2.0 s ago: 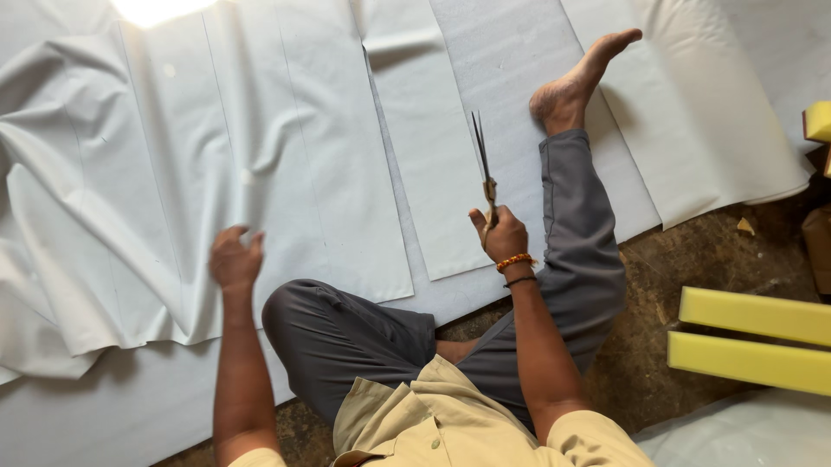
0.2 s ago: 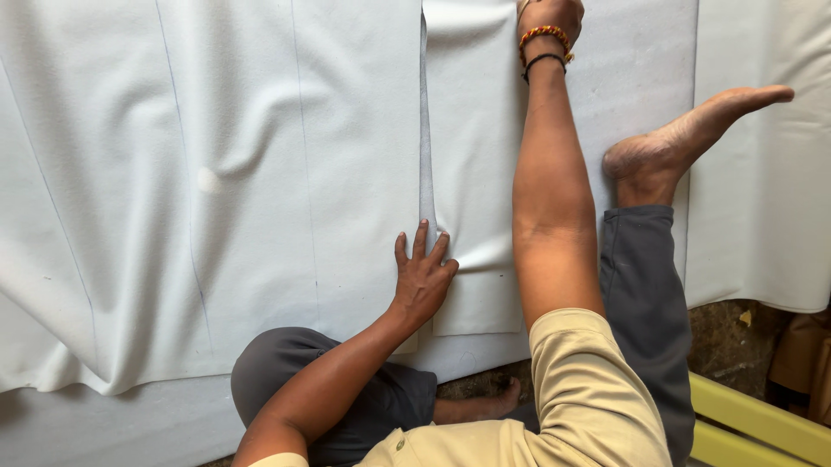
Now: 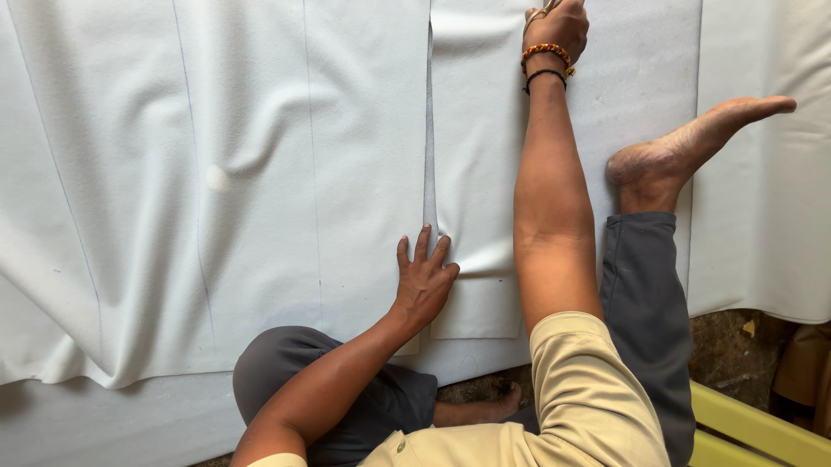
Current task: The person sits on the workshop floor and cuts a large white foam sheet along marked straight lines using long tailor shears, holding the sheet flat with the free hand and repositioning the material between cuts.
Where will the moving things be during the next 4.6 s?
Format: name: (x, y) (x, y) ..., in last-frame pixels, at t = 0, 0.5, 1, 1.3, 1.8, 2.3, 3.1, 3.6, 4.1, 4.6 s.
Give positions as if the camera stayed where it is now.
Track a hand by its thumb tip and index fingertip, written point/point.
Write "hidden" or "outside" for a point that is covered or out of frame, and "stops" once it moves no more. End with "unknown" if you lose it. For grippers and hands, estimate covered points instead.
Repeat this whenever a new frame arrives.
brass-handled tailor shears: (540, 10) (557, 24) (442, 105) (441, 98) (443, 94) (440, 71) (436, 44) (435, 15) (434, 12) (445, 20)
left hand: (446, 273)/(445, 281) (438, 276)/(438, 283) (437, 279)/(443, 269) (456, 281)/(441, 245) (452, 283)/(441, 243) (451, 282)/(441, 242) (433, 276)/(439, 258) (434, 279)/(432, 279) stops
right hand: outside (529, 10)/(550, 29) (450, 119)/(440, 154) (447, 111)/(439, 146) (446, 106)/(442, 142) (443, 82)/(438, 120) (429, 45)/(433, 89) (438, 3)/(430, 54) (428, 9)/(430, 57) outside/(432, 23)

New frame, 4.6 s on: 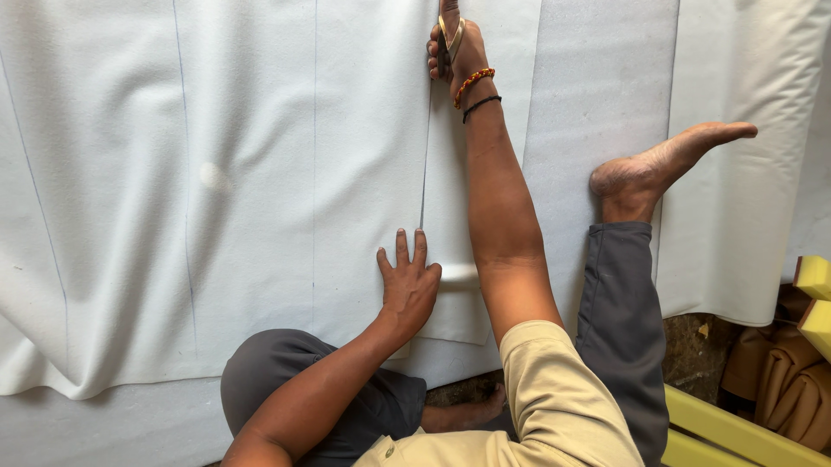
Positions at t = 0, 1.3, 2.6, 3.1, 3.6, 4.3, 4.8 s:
brass-handled tailor shears: (449, 29) (454, 41) (740, 127) (674, 313) (643, 321) (443, 340) (491, 338)
large white sheet with marked lines: (219, 185) (219, 185) (231, 194) (184, 197) (288, 218) (267, 253) (305, 278)
narrow white sheet strip: (509, 84) (509, 84) (560, 162) (551, 191) stops
left hand: (424, 282)/(422, 284) (424, 283)/(423, 285) (416, 263)/(403, 248) (398, 216)/(390, 217) (523, 185)/(515, 172) (397, 271)/(407, 258) (453, 284)/(446, 278)
right hand: outside/(436, 30) outside/(442, 35) (731, 124)/(744, 142) (621, 340)/(627, 342) (596, 351)/(601, 348) (446, 364)/(434, 375) (488, 363)/(467, 368)

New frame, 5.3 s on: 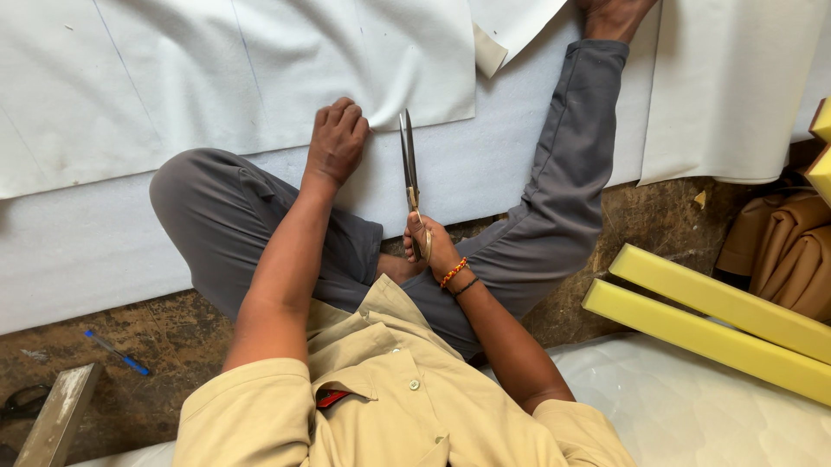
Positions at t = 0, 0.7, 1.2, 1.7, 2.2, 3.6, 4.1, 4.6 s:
brass-handled tailor shears: (413, 195) (497, 179) (482, 172) (477, 165) (441, 176) (395, 203) (392, 199) (391, 187)
large white sheet with marked lines: (227, 78) (292, 32) outside outside outside (226, 92) (231, 89) (218, 97)
narrow white sheet strip: (510, 23) hidden hidden (804, 164) hidden (671, 33) stops
left hand: (369, 130)/(361, 125) (469, 73)/(483, 56) unknown
right hand: (412, 214)/(407, 235) (479, 205)/(465, 215) (469, 197)/(451, 205) (464, 191)/(444, 204) (439, 199)/(419, 218) (395, 221)/(392, 244) (392, 219)/(388, 240) (388, 208)/(387, 228)

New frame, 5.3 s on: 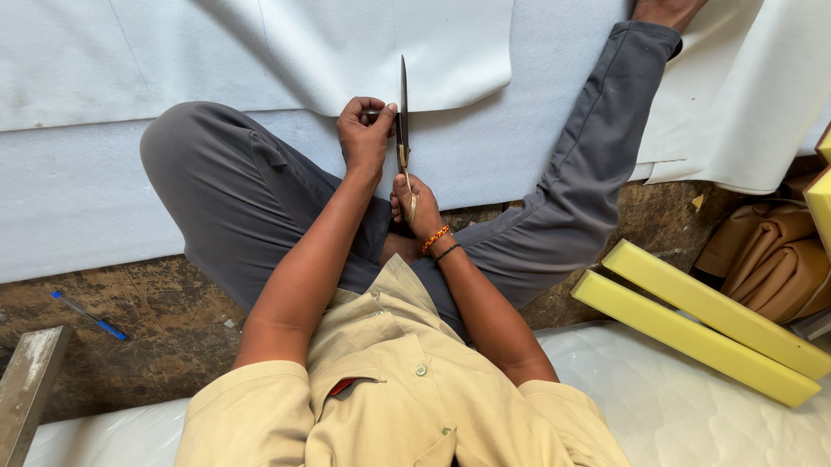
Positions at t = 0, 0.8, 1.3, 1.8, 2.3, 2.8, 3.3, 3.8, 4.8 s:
brass-handled tailor shears: (404, 152) (404, 150) (405, 152) (406, 140) (407, 119) (405, 118) (404, 105) (403, 100) (400, 45)
large white sheet with marked lines: (247, 54) (239, 57) (239, 47) (226, 42) (220, 40) (222, 40) (219, 29) (211, 17) outside
right hand: (398, 175)/(394, 196) (397, 171)/(397, 199) (394, 172)/(398, 198) (401, 165)/(397, 186) (406, 142)/(399, 168) (397, 140)/(398, 168) (400, 129)/(393, 153) (394, 121)/(389, 145) (399, 67)/(398, 104)

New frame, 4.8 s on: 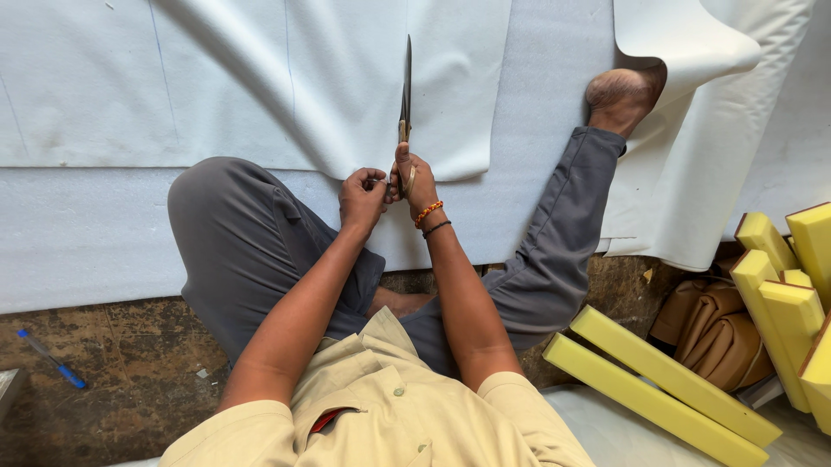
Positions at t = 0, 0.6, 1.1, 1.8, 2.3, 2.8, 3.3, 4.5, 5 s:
brass-handled tailor shears: (404, 128) (405, 101) (406, 99) (406, 70) (405, 58) (409, 25) outside outside outside
large white sheet with marked lines: (247, 82) (240, 73) (239, 71) (231, 59) (228, 53) (221, 41) (217, 21) (216, 9) (215, 4)
left hand: (384, 179)/(385, 177) (384, 180)/(385, 177) (384, 180)/(385, 177) (383, 180)/(385, 178) (384, 181)/(385, 179) (383, 183)/(385, 179) (393, 187)/(399, 164) (396, 184)/(396, 168) (395, 188)/(396, 170)
right hand: (402, 146)/(397, 175) (402, 116)/(398, 150) (402, 116)/(397, 148) (402, 83)/(399, 122) (396, 69)/(398, 109) (398, 32)/(400, 79) (405, 2)/(401, 54) outside/(402, 11) outside

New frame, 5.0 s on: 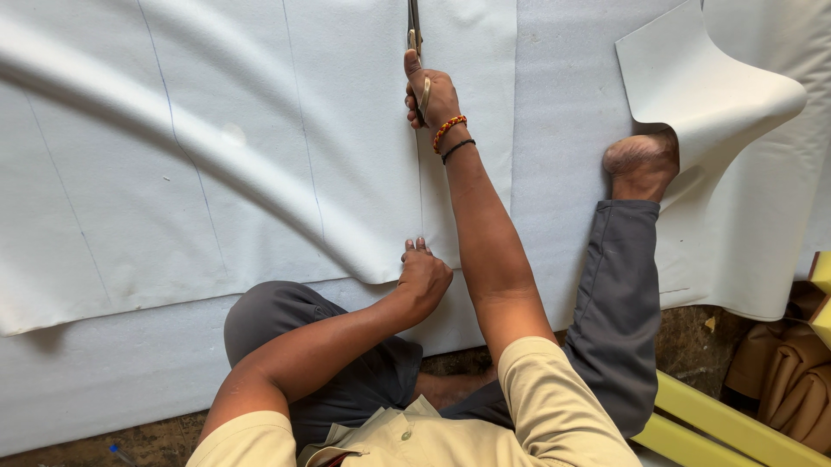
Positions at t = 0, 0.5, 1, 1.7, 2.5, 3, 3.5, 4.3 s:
brass-handled tailor shears: (414, 42) (414, 11) (414, 7) outside (525, 214) (518, 199) (500, 284) (426, 188)
large white sheet with marked lines: (251, 143) (251, 141) (252, 140) (248, 138) (231, 119) (150, 81) (159, 174) (226, 185)
left hand: (426, 270)/(425, 252) (427, 270)/(426, 251) (426, 272)/(426, 253) (427, 272)/(424, 253) (247, 261)/(217, 227) (197, 271)/(203, 268) (202, 347)/(193, 343) (370, 155)/(361, 147)
right hand: (406, 46)/(413, 91) (410, 13)/(412, 65) (403, 8)/(412, 58) outside/(407, 25) (486, 235)/(509, 245) (497, 228)/(505, 228) (489, 325)/(497, 316) (427, 207)/(419, 230)

